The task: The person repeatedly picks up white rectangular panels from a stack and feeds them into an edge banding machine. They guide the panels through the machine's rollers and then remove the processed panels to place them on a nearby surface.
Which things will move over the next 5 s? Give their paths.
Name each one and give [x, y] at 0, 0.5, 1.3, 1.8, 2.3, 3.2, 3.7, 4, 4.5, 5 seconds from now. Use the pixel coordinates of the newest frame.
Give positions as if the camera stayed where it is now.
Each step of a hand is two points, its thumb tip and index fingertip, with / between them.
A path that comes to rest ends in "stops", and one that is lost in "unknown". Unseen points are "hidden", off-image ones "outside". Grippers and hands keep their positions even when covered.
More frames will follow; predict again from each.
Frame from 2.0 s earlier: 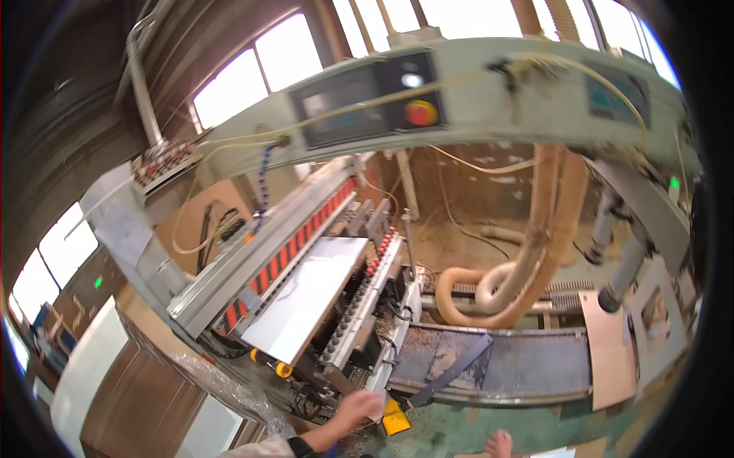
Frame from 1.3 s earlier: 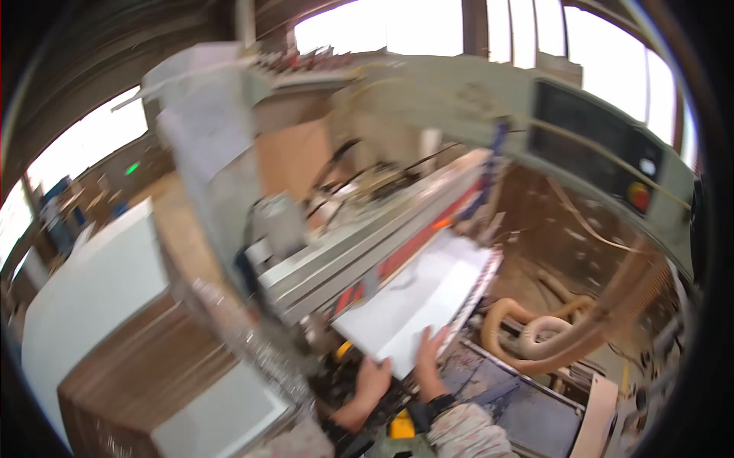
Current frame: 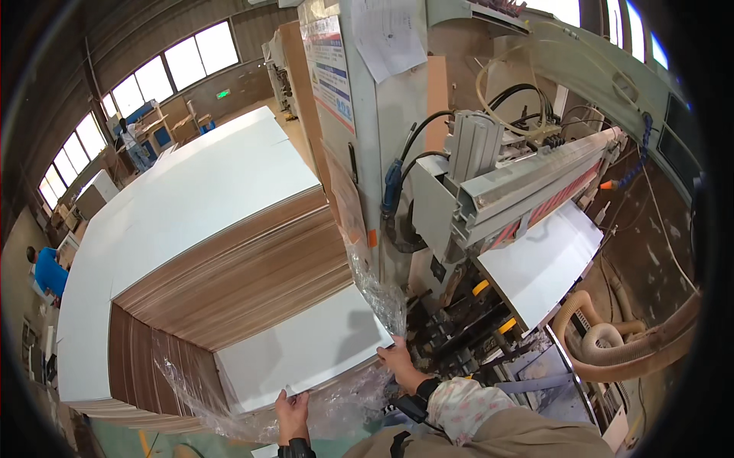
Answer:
white rectangular panel: [303, 350] [306, 346] [422, 341] [513, 305] [536, 249] [546, 247] [557, 251] [554, 261] [547, 262] [547, 254]
left hand: [306, 395]/[282, 388] [293, 399]/[290, 391] [301, 375]/[294, 370] [388, 366]/[381, 360] [456, 301]/[443, 303] [483, 306]/[481, 304] [509, 298]/[494, 293] [493, 310]/[497, 311] [483, 366]/[485, 373] [497, 380]/[496, 381]
right hand: [378, 349]/[387, 337] [384, 341]/[386, 340] [478, 369]/[472, 357] [576, 300]/[570, 298] [562, 255]/[575, 263] [564, 275]/[572, 270] [579, 262]/[587, 257] [583, 272]/[588, 264] [576, 269]/[580, 264] [579, 370]/[574, 372]

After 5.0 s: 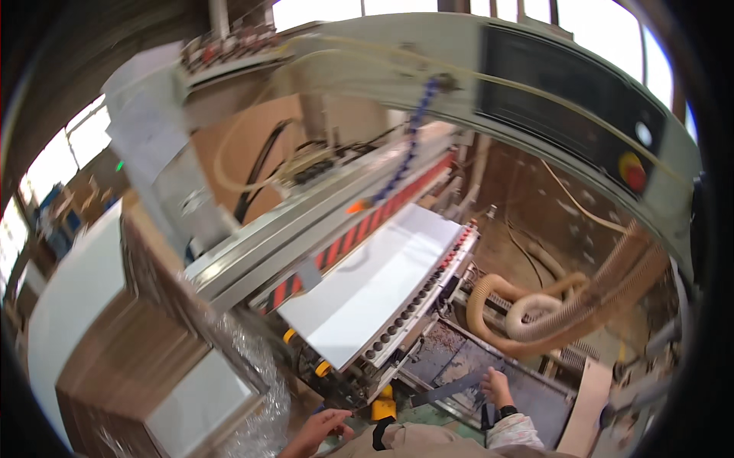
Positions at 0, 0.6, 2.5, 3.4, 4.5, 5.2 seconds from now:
white rectangular panel: hidden hidden [421, 274] [418, 277] outside outside
white rectangular panel: [373, 281] [390, 265] [392, 243] [392, 238] hidden hidden
left hand: [341, 417]/[349, 416] [402, 303]/[398, 283] [405, 286]/[411, 244] [402, 271]/[407, 230] outside outside
right hand: [490, 368]/[486, 371] [488, 391]/[483, 392] [400, 278]/[409, 278] [404, 279]/[399, 280] outside outside

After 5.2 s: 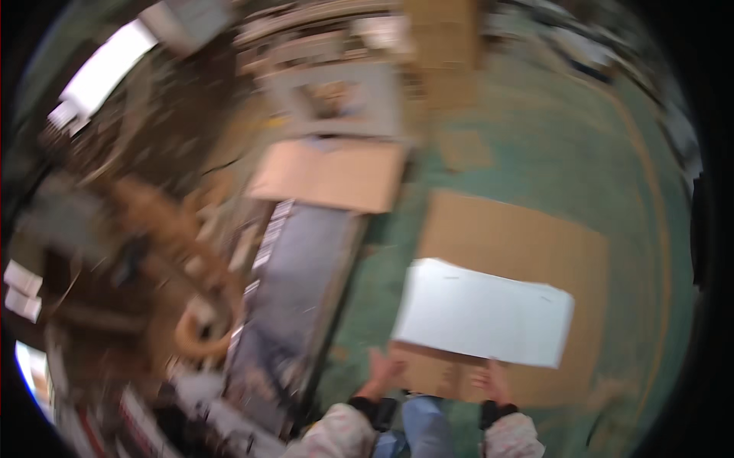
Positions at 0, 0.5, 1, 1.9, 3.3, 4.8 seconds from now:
left hand: [400, 354]/[403, 355] outside outside outside unknown
right hand: [498, 360]/[484, 367] [286, 401]/[288, 397] outside outside unknown

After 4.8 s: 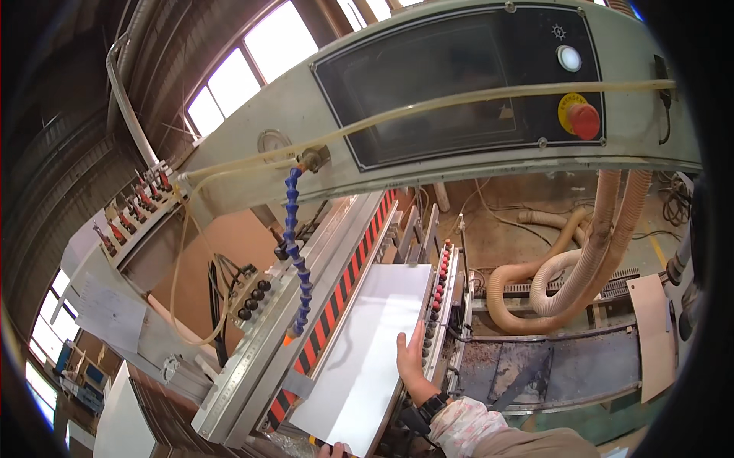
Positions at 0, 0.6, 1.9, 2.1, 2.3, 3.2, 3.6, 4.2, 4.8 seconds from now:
white rectangular panel: [367, 353] [367, 350] [356, 365] [357, 371] [401, 342] [365, 350] [365, 350] [371, 333] [369, 331]
left hand: [338, 444]/[341, 448] [318, 440]/[325, 439] [357, 434]/[340, 418] [335, 449]/[334, 435] outside outside [386, 372]/[375, 363] [392, 369]/[381, 360] [384, 362]/[379, 344]
right hand: [400, 335]/[421, 322] [427, 320]/[427, 309] [327, 382]/[329, 364] [388, 352]/[393, 335] [441, 332]/[443, 318] [482, 357]/[482, 356] [493, 366]/[487, 369] [468, 397]/[462, 398] [400, 384]/[394, 383]

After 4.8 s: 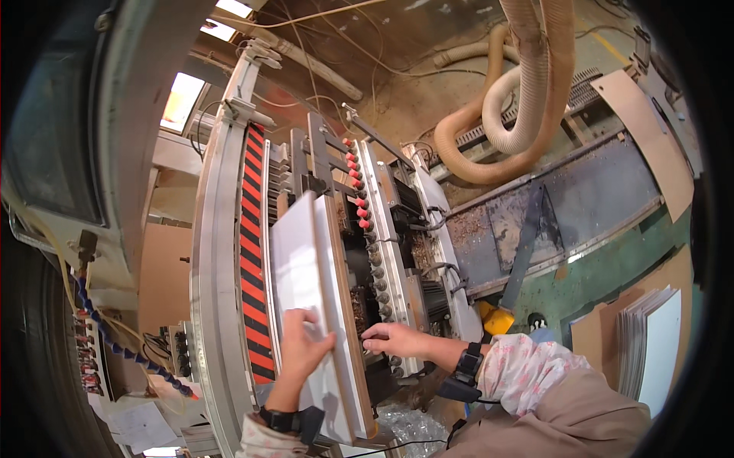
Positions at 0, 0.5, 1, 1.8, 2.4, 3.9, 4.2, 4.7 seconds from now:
white rectangular panel: hidden hidden [337, 307] [323, 305] [407, 307] [649, 362] [654, 358] hidden
white rectangular panel: [339, 309] [320, 305] [316, 302] [292, 316] [331, 303] hidden hidden hidden
white rectangular panel: [303, 303] [275, 306] [286, 299] [268, 313] [308, 287] hidden hidden [323, 357]
left hand: [329, 335]/[310, 320] [291, 341]/[277, 308] [312, 342]/[324, 330] [284, 338]/[288, 333] [337, 333]/[338, 323] [639, 322]/[629, 329] [587, 357]/[582, 358] [500, 421]/[503, 419]
right hand: [365, 343]/[366, 338] [339, 337]/[343, 325] [325, 341]/[340, 311] [330, 327]/[341, 319] [430, 347]/[426, 324] [634, 385]/[628, 379] [637, 383]/[632, 373] [579, 311]/[569, 311]

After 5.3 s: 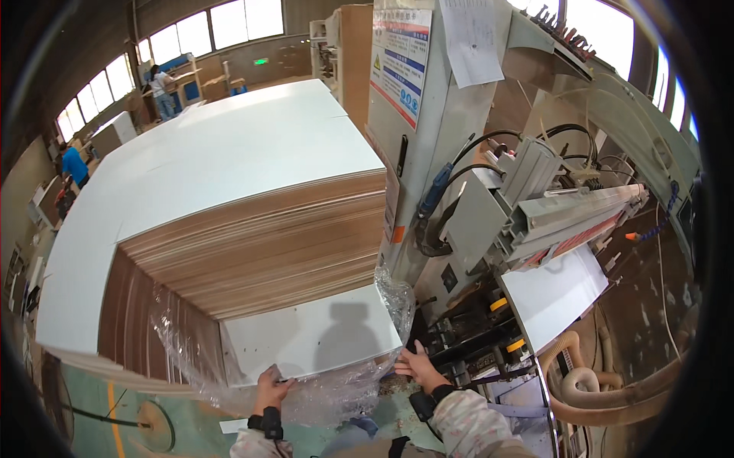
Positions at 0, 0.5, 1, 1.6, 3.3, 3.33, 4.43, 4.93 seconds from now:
white rectangular panel: [312, 335] [304, 335] [315, 334] [323, 328] [582, 315] [583, 314] [603, 292] [579, 303]
left hand: [281, 374]/[280, 366] [281, 375]/[289, 373] [271, 379]/[284, 383] [263, 378]/[264, 376] [477, 339]/[466, 341] [477, 337]/[466, 339] [509, 312]/[508, 309] [523, 312]/[514, 310]
right hand: [404, 351]/[412, 344] [401, 347]/[403, 344] [403, 353]/[404, 354] [396, 349]/[405, 339] [579, 319]/[581, 326] [578, 316]/[583, 325] [584, 310]/[582, 310] [581, 304]/[579, 299]

